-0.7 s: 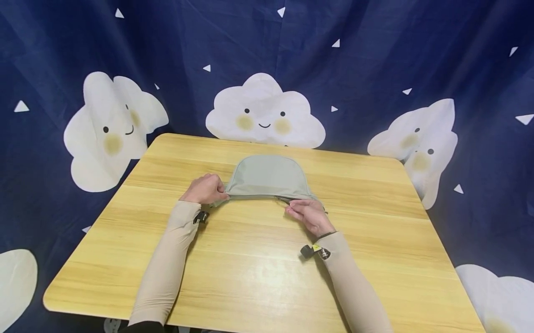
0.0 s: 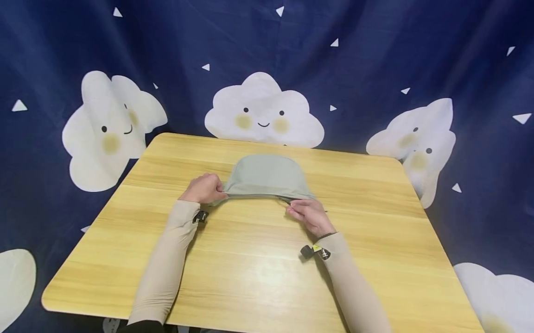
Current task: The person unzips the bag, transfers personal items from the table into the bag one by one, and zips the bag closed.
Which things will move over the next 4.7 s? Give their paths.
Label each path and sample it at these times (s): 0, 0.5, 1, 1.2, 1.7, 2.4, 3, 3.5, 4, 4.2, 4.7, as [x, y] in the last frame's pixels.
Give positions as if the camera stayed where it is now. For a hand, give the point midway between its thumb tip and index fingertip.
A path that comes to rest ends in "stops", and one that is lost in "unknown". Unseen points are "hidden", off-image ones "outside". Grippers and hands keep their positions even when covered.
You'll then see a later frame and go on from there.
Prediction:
right hand: [290, 206] [293, 206] [294, 206] [294, 207] [294, 207] [296, 207] [295, 207] [297, 207] [300, 208] stops

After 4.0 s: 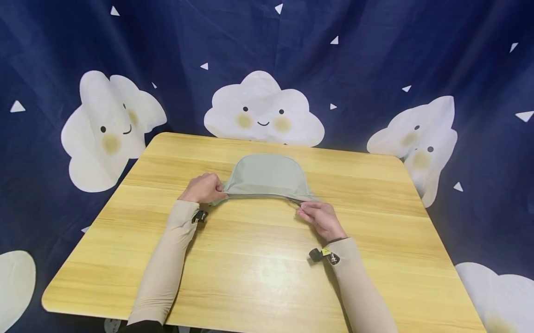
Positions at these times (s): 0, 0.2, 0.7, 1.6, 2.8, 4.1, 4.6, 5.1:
right hand: [300, 208] [300, 208] [303, 209] [306, 209] [310, 210] [318, 211] [322, 211] [324, 213]

